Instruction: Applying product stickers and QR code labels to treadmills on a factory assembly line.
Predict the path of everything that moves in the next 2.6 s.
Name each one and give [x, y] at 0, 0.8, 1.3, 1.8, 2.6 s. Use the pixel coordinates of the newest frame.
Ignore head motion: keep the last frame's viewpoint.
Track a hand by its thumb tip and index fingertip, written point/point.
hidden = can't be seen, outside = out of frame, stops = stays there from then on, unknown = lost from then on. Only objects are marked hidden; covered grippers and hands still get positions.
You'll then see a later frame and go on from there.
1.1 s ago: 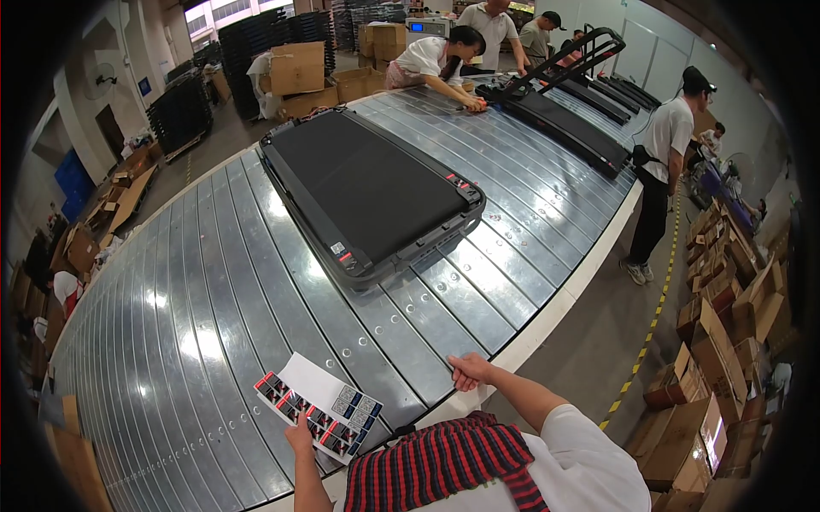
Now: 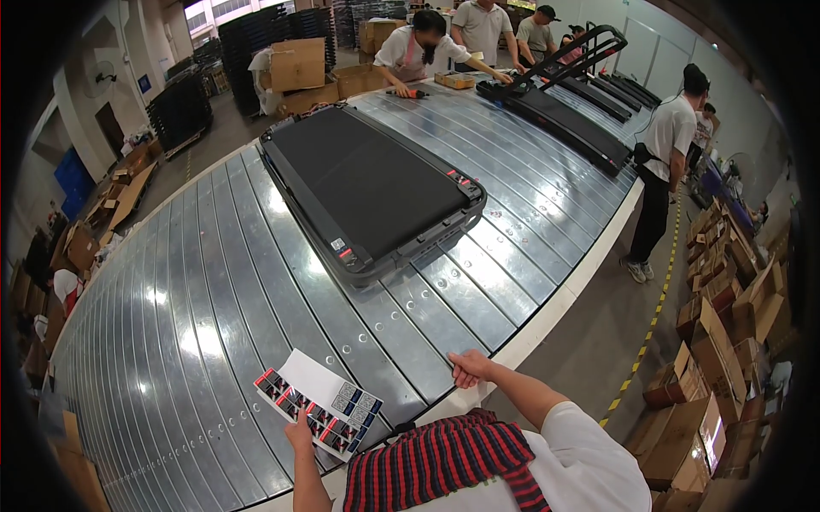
sheets of product stickers and QR labels: [318, 403] [318, 403] [319, 403] [326, 407] [335, 437]
left hand: [302, 410]/[306, 418] [302, 410]/[305, 418] [303, 409]/[305, 423] [312, 416]/[310, 422] [324, 449]/[321, 451]

